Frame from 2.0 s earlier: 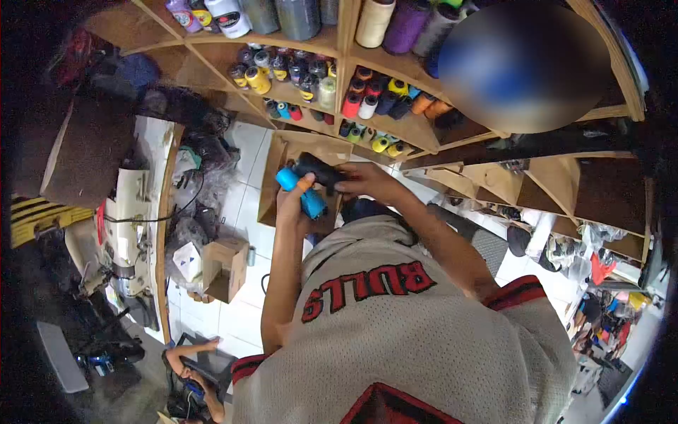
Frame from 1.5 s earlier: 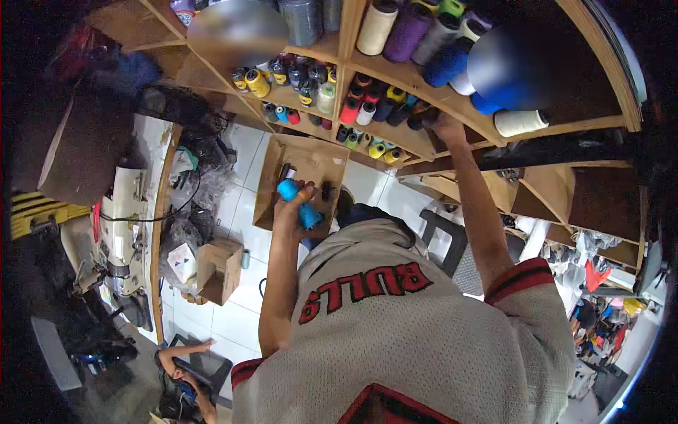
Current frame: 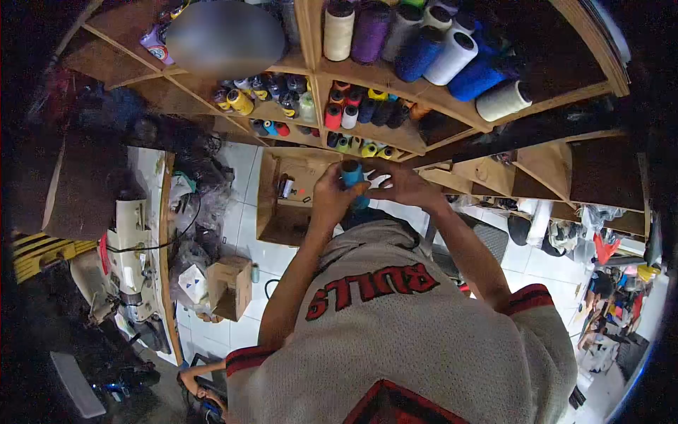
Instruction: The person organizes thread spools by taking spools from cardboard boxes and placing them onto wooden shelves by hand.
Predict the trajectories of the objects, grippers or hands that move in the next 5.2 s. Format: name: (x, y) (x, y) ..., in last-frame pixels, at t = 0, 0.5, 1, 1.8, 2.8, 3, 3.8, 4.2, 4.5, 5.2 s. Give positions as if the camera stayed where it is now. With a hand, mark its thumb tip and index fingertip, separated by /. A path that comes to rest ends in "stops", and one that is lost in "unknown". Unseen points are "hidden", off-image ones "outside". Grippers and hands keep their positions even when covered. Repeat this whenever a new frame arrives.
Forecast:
turquoise thread spool: (354, 182) (418, 141) (410, 121) stops
navy thread spool: (325, 197) (325, 197) (325, 197) (325, 197) (307, 186) (335, 185) (426, 124) (428, 125) stops
white thread spool: (287, 188) (287, 188) (287, 188) (287, 188) (293, 211) (283, 224) (319, 224) (316, 224) (324, 212) (349, 210)
brown thread spool: (281, 185) (281, 185) (281, 185) (281, 185) (284, 212) (274, 222) (306, 209) (307, 206) (312, 204) (325, 201)
left hand: (368, 187)/(349, 156) (340, 202)/(310, 167) (308, 213)/(287, 193) (288, 206)/(283, 204) (301, 214)/(285, 213) (292, 230)/(280, 225) (332, 231)/(317, 211) (331, 232)/(315, 215) (342, 222)/(328, 206) (346, 223)/(331, 196)
right hand: (367, 197)/(362, 163) (423, 138)/(426, 127) (412, 108)/(415, 94) (317, 202)/(317, 198) (309, 189)/(318, 187) (342, 188)/(345, 181) (427, 125)/(430, 121) (431, 128)/(433, 121) (386, 181)/(390, 162) (377, 188)/(375, 188)

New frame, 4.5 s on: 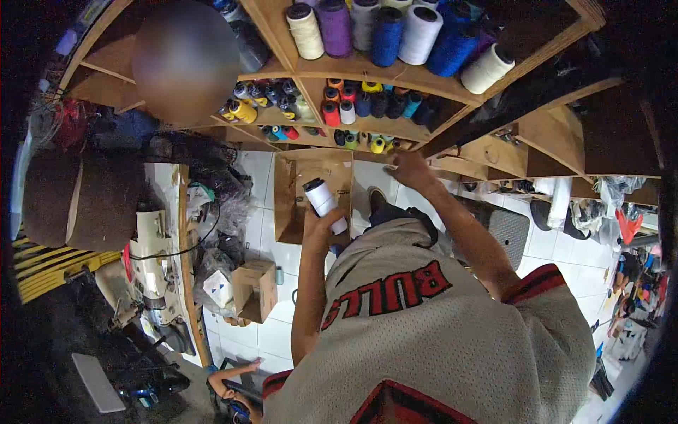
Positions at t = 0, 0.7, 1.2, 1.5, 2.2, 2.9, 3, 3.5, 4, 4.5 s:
white thread spool: (324, 205) (347, 201) (337, 205) (329, 203) (330, 205) (335, 207) (332, 207) (320, 191) (369, 118) (367, 129)
brown thread spool: (312, 199) (323, 194) (314, 200) (307, 199) (309, 200) (314, 203) (312, 202) (298, 196) (250, 228) (246, 227)
left hand: (341, 213)/(329, 199) (344, 214)/(330, 189) (340, 214)/(320, 191) (333, 211)/(311, 191) (323, 214)/(320, 202) (330, 217)/(331, 201) (325, 217)/(325, 201) (314, 196)/(320, 186) (249, 217)/(252, 215) (245, 218)/(246, 217)
right hand: (386, 170)/(389, 151) (366, 174)/(366, 175) (391, 119)/(379, 111) (410, 108)/(391, 97) (363, 172)/(351, 150) (367, 145)/(364, 141) (389, 141)/(387, 132) (333, 221)/(330, 191) (397, 106)/(387, 113) (386, 118)/(385, 119)

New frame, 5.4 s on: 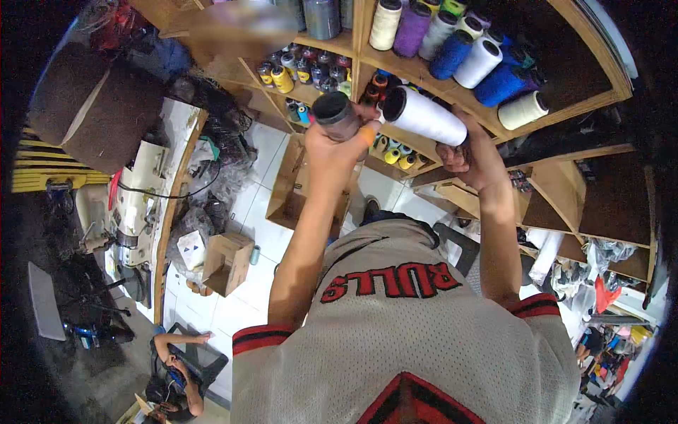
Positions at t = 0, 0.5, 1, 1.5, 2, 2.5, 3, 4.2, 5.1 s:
white thread spool: (426, 117) (423, 114) (402, 108) (381, 111) (376, 125) (402, 136) (446, 149) stops
brown thread spool: (339, 120) (350, 141) (339, 141) (310, 142) (306, 144) (302, 158) (297, 203) (282, 195) (280, 174)
left hand: (374, 127)/(361, 114) (381, 150)/(372, 142) (366, 136)/(355, 126) (332, 130)/(318, 123) (353, 143)/(315, 124) (331, 157)/(312, 148) (299, 195)/(299, 190) (291, 188)/(290, 183) (300, 191)/(270, 169)
right hand: (458, 107)/(444, 128) (454, 108)/(437, 127) (426, 127)/(433, 108) (426, 114)/(401, 120) (414, 125)/(401, 129) (433, 140)/(415, 145) (451, 151)/(455, 151) (332, 200)/(332, 195) (327, 187)/(323, 182)

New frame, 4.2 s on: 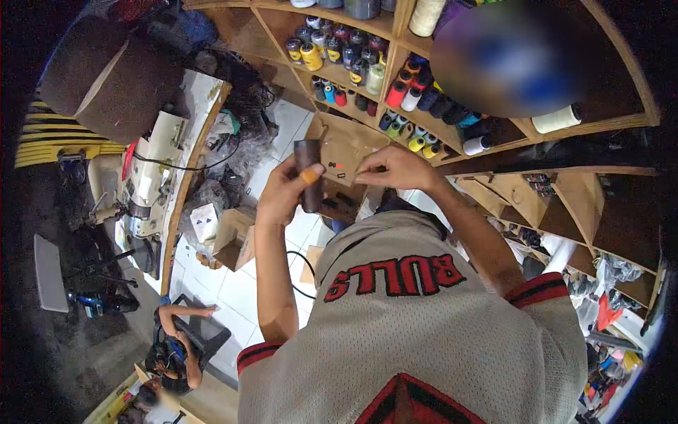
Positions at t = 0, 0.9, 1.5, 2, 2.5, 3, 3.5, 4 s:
brown thread spool: (309, 174) (314, 150) (309, 160) (346, 164) (324, 152) (348, 159) (360, 171) (377, 144)
left hand: (320, 167)/(318, 162) (330, 170)/(300, 145) (318, 185)/(299, 155) (351, 192)/(342, 152) (338, 170)/(317, 139) (340, 189)/(339, 151) (350, 194)/(349, 164) (365, 161)/(351, 130)
right hand: (361, 183)/(360, 177) (358, 169)/(354, 163) (344, 156)/(338, 150) (334, 132)/(329, 125) (340, 154)/(336, 141) (354, 178)/(347, 172) (372, 194)/(370, 169) (378, 182)/(375, 166)

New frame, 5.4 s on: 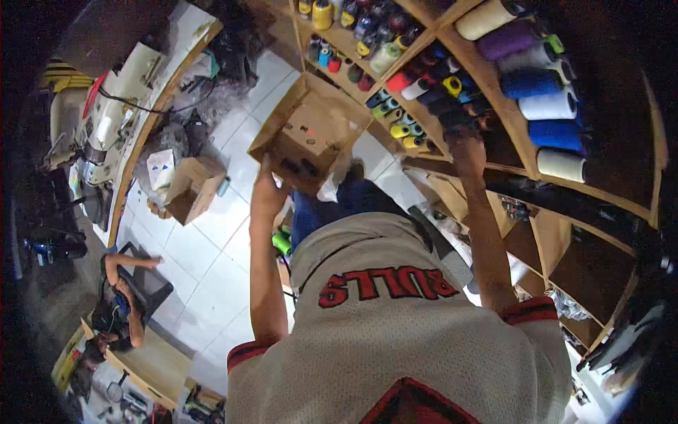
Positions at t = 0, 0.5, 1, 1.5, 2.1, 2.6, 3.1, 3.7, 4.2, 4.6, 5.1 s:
navy thread spool: (308, 167) (308, 167) (311, 164) (350, 138) (448, 127) (447, 123) (446, 128) (446, 134) (446, 134) (446, 134) hidden
navy thread spool: (290, 166) (290, 166) (290, 164) (314, 135) (366, 140) (394, 130) (439, 116) (441, 123) (441, 123) (441, 123) hidden
large open cardboard box: (308, 136) (308, 136) (308, 136) (308, 136) (308, 136) (308, 136) (308, 136) (308, 136) (307, 131) (310, 137) (273, 136)
left hand: (288, 178)/(268, 152) (293, 157)/(288, 156) (297, 154)/(289, 158) (314, 126)/(308, 121) (360, 135)/(358, 124) (382, 122)/(384, 115) (421, 121)/(418, 113) (407, 131)/(409, 119) (319, 160)/(316, 158) (298, 189)/(300, 189) (294, 198)/(293, 198)
right hand: (447, 136)/(457, 130) (310, 163)/(312, 159) (307, 162)/(312, 161) (348, 134)/(362, 126) (447, 133)/(462, 125) (438, 129)/(455, 120) (444, 124)/(454, 116) (437, 123)/(440, 115) (357, 160)/(356, 150) (342, 154)/(344, 157) (290, 149)/(289, 146)

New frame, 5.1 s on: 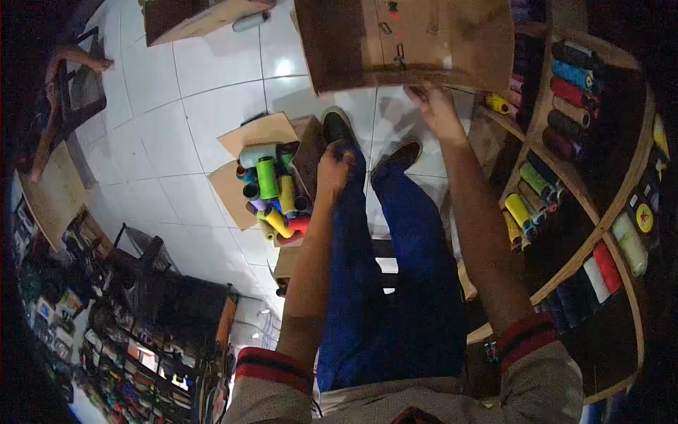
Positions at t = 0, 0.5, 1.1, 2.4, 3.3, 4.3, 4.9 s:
large open cardboard box: (405, 32) (370, 12) outside (343, 3) outside stops
shiny black thread spool: hidden hidden (252, 125) (252, 125) (252, 127) (287, 301) (532, 274)
pale blue-grey thread spool: (250, 21) (250, 21) (250, 21) (250, 21) hidden (256, 223) (499, 267)
left hand: (349, 149)/(344, 142) (314, 191)/(315, 189) (254, 200)/(233, 191) (189, 234)/(182, 234) (241, 128)/(256, 139) (274, 322)/(286, 304) (530, 307)/(533, 283)
right hand: (416, 80)/(415, 72) (333, 112)/(334, 109) (242, 69)/(246, 55) (219, 82)/(218, 77) (214, 207)/(213, 208) (258, 291)/(282, 286) (524, 346)/(518, 348)

